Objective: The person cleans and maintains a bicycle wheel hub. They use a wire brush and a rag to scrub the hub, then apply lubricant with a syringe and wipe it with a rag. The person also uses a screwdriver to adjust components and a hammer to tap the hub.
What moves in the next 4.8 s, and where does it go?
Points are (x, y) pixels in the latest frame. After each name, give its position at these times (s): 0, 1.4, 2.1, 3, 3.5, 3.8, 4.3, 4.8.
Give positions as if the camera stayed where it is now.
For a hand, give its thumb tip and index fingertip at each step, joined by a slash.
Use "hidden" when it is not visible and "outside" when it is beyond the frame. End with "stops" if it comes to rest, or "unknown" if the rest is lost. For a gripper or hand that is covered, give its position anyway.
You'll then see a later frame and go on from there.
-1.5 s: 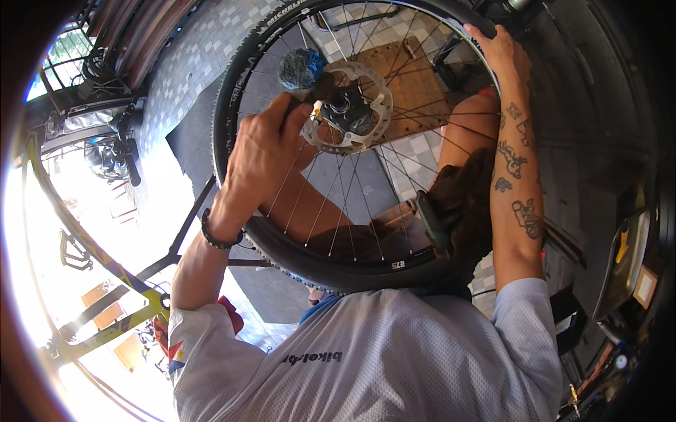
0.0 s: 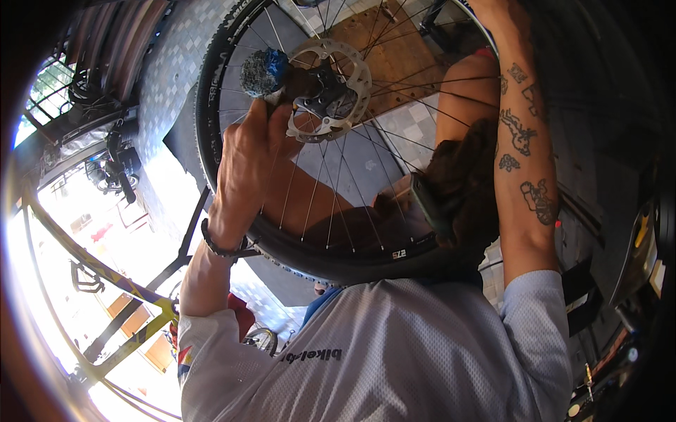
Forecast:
bicycle wheel with black tire: (338, 116) (326, 110) (321, 113) (358, 74) (296, 88) (288, 106) (317, 103) (323, 97)
hammer with black handle and blue-taped head: (266, 114) (232, 244) (248, 237) (260, 265) (304, 245) (350, 165) (350, 165) (352, 159)
silver hub axle with blue end: hidden (198, 158) (163, 222) (136, 216) stops
left hand: (280, 107)/(267, 110) (199, 216)/(225, 218) (216, 212)/(240, 209) (223, 254)/(230, 241) (274, 212)/(270, 189) (338, 130)/(351, 134) (331, 128)/(345, 127) (343, 120)/(355, 111)
right hand: outside (334, 83)/(324, 71) (340, 86)/(323, 65) (446, 99)/(434, 37) (423, 110)/outside (399, 132)/(365, 12) (418, 127)/(405, 27) (431, 124)/(423, 34)

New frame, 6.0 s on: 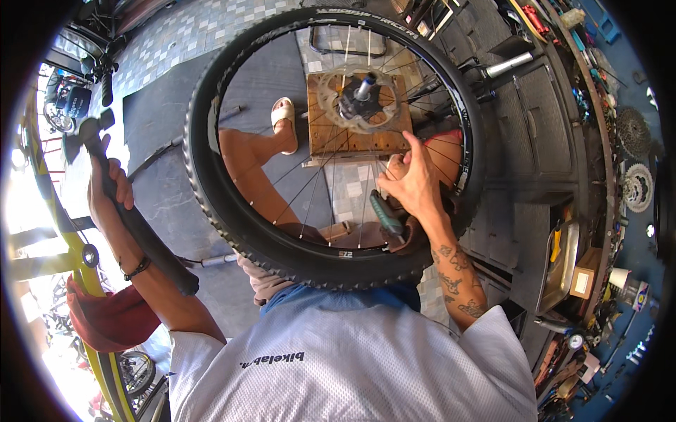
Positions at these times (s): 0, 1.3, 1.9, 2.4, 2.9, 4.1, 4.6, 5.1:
hammer with black handle and blue-taped head: (118, 200) (597, 311) (593, 320) hidden hidden hidden hidden hidden
brown rag: (412, 224) (412, 224) (412, 224) (416, 209) (444, 219) (309, 173) (469, 172) (388, 126)
green and black T-handle hex driver: (386, 214) (386, 214) (386, 214) (386, 214) (393, 183) (232, 227) (333, 160) (264, 170)
left hand: (93, 159)/(108, 135) (253, 83)/(257, 64) (276, 86)/(279, 75) (351, 141)/(350, 125) (379, 205)/(403, 173) (246, 180)/(255, 165) (343, 175)/(357, 174) (296, 105)/(319, 132)
right hand: (383, 176)/(408, 133) (593, 286)/(585, 290) (607, 314)/(587, 310) (432, 226)/(435, 209) (488, 224)/(489, 209) (347, 202)/(368, 141) (484, 158)/(476, 120) (361, 97)/(384, 70)

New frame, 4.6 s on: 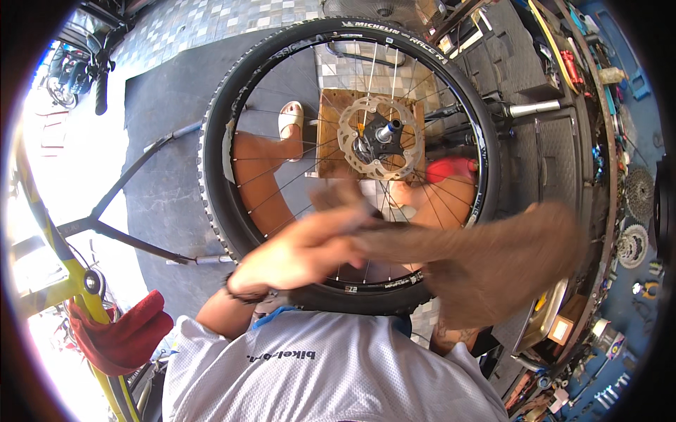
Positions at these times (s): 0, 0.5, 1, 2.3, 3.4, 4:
bicycle wheel with black tire: (361, 153) (356, 162) (353, 153) (378, 157) (417, 178) (411, 175)
brown rag: (486, 264) (409, 172) (414, 180) (478, 188) (566, 272) (576, 268)
green and black T-handle hex driver: (354, 219) (280, 222) (344, 67) (377, 170) (281, 179) (266, 177)
silver hub axle with blue end: (389, 131) hidden hidden (419, 209) (623, 271) hidden
left hand: (365, 245)/(374, 233) (321, 156)/(341, 182) (354, 76)/(359, 72) (430, 202)/(432, 165) (313, 103)/(347, 127) (280, 112)/(320, 131)
right hand: (504, 262)/(506, 215) (386, 136)/(414, 110) (382, 124)/(403, 115) (509, 181)/(488, 152) (617, 271)/(611, 254) (620, 280)/(612, 277)

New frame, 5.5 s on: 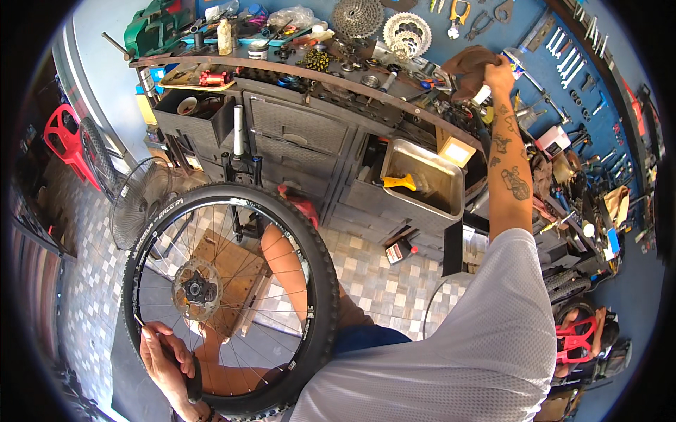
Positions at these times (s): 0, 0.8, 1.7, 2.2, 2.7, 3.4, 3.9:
bicycle wheel with black tire: (217, 295) (220, 302) (209, 284) (210, 281) (221, 294) (114, 240) (186, 287)
brown rag: (470, 72) (516, 124) stops
green and black T-handle hex driver: (177, 361) (295, 218) outside outside hidden hidden hidden
left hand: (141, 329)/(165, 332) (284, 302)/(289, 283) (134, 325)/(123, 318) (133, 317)/(124, 311) (144, 372)/(163, 385) unknown
right hand: (488, 64)/(494, 57) (286, 223)/(264, 205) outside outside (302, 8)/outside (275, 63)/(251, 73) (275, 157)/(260, 182)

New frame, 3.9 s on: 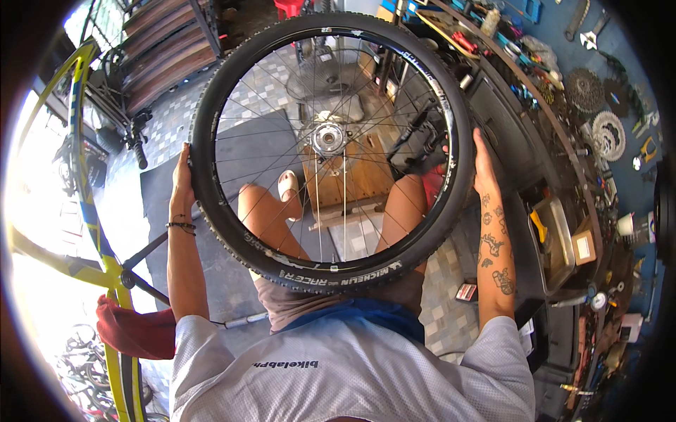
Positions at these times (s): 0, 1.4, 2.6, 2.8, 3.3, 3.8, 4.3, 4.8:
bicycle wheel with black tire: (331, 146) (321, 191) (341, 166) (341, 166) (337, 167) (339, 166) stops
black notched hub ring: hidden (605, 168) (418, 154) (384, 167) (340, 169) stops
left hand: (186, 145)/(204, 152) (213, 184)/(210, 185) (359, 165)/(363, 162) (372, 168)/(375, 168) (332, 170)/(331, 172) (327, 169)/(325, 168) (329, 170)/(328, 165) (331, 173)/(330, 161)
right hand: (477, 129)/(450, 136) (607, 170)/(606, 170) (425, 147)/(431, 145) (389, 162)/(394, 161) (374, 175)/(374, 171) (370, 171)/(372, 167) stops

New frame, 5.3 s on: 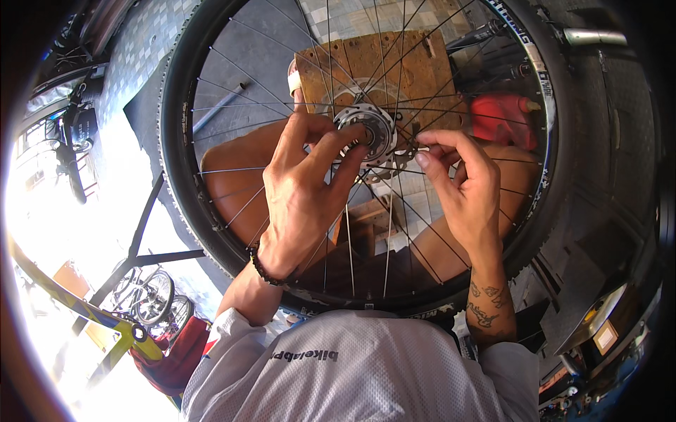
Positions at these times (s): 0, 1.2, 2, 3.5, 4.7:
left hand: (356, 151)/(357, 126) (357, 149)/(358, 125) (333, 135)/(338, 116) (367, 142)/(340, 110) (365, 142)/(342, 112)

